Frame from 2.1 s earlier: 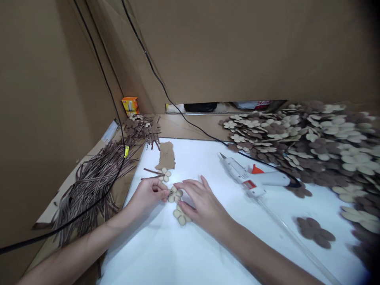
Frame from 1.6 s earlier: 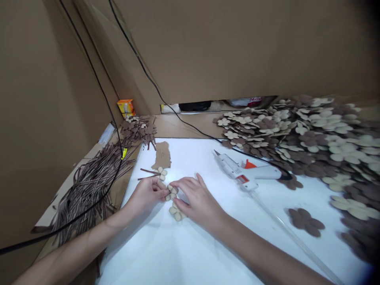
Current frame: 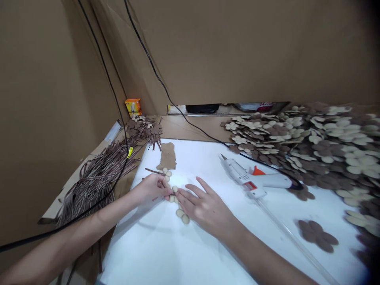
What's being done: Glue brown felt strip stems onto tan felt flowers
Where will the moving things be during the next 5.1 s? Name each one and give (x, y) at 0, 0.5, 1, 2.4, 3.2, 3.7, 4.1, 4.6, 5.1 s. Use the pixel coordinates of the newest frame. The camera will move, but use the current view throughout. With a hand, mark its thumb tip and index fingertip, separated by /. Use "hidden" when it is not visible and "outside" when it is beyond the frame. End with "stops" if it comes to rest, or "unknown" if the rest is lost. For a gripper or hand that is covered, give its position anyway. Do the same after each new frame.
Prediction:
left hand: (176, 192)/(169, 193) (176, 192)/(169, 193) (177, 191)/(170, 195) (176, 193)/(168, 197) (172, 189)/(163, 200) (172, 195)/(162, 198) (169, 192)/(164, 197) (167, 186)/(162, 195) (165, 185)/(162, 194)
right hand: (186, 199)/(177, 196) (183, 203)/(175, 196) (183, 194)/(176, 191) (180, 192)/(178, 194) (180, 191)/(176, 189) (182, 188)/(176, 186) (190, 198)/(178, 198) (192, 200)/(174, 194) (191, 202)/(175, 194)

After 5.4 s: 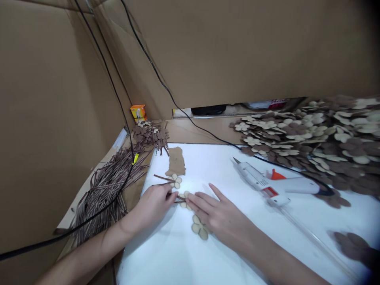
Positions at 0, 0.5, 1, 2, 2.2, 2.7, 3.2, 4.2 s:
tan felt flower with brown stems: (185, 199) (186, 205) (186, 196) (191, 206) (190, 206) (189, 203) (192, 208) (188, 205)
left hand: (176, 192)/(172, 198) (182, 204)/(180, 202) (187, 196)/(178, 194) (187, 210)/(192, 210) (186, 210)/(190, 211) (187, 208)/(189, 211) (189, 212)/(192, 213) (190, 209)/(186, 215)
right hand: (203, 210)/(187, 203) (210, 206)/(187, 201) (193, 200)/(189, 203) (195, 214)/(197, 215) (193, 215)/(195, 216) (193, 208)/(194, 210) (191, 215)/(198, 217) (188, 210)/(195, 215)

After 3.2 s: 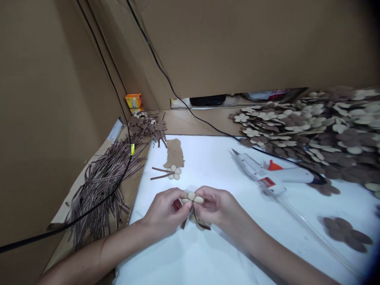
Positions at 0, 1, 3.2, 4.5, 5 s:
left hand: (189, 203)/(192, 204) (190, 200)/(186, 206) (190, 195)/(185, 202) (189, 195)/(186, 202) (195, 206)/(187, 200)

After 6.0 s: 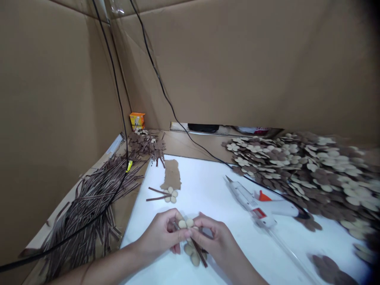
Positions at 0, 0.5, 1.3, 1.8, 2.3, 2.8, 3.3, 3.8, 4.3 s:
tan felt flower with brown stems: (185, 225) (183, 218) (179, 218) (180, 220) (170, 207) (169, 203) (171, 204) (173, 206) (172, 201)
left hand: (193, 233)/(182, 230) (187, 219)/(180, 223) (184, 215)/(176, 223) (184, 217)/(177, 226) (176, 203)/(170, 212) (174, 200)/(170, 209) (175, 202)/(172, 212) (176, 203)/(173, 213) (173, 197)/(164, 203)
right hand: (186, 226)/(191, 239) (193, 216)/(187, 230) (185, 230)/(189, 243) (180, 235)/(193, 245) (187, 224)/(193, 238) (197, 213)/(194, 231) (201, 210)/(197, 229) (215, 200)/(214, 216) (205, 208)/(204, 226)

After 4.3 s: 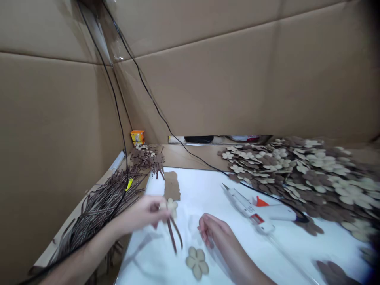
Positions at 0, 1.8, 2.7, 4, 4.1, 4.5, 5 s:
plain tan felt flower: (197, 262) (197, 263) (194, 243) stops
white hot glue gun: (258, 211) (258, 211) (256, 249) (252, 269) (252, 270) (253, 271) (249, 269)
left hand: (170, 204)/(162, 211) (180, 277)/(202, 275) (179, 279)/(197, 254) (179, 270)/(196, 252) stops
right hand: (202, 215)/(203, 233) (313, 222)/(302, 203) (249, 244)/(243, 241) (253, 259)/(246, 259) (253, 258)/(246, 259) (255, 260)/(247, 260) (253, 262)/(247, 260)

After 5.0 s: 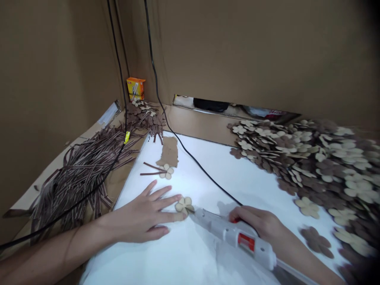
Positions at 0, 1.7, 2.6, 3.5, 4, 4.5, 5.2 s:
white hot glue gun: (235, 234) (269, 190) stops
brown felt strip: hidden hidden hidden (66, 127) (120, 124) (203, 173) (194, 172)
left hand: (166, 228)/(188, 216) (102, 171)/(93, 180) (91, 162)/(91, 168) (63, 124)/(73, 135) (92, 131)/(99, 146) (185, 186)/(175, 197) (127, 142)/(126, 134)
right hand: (238, 228)/(233, 226) (220, 215)/(197, 208) (54, 253)/(63, 222) (72, 215)/(67, 203) (131, 177)/(111, 181) (212, 167)/(203, 169) (198, 164)/(200, 171)

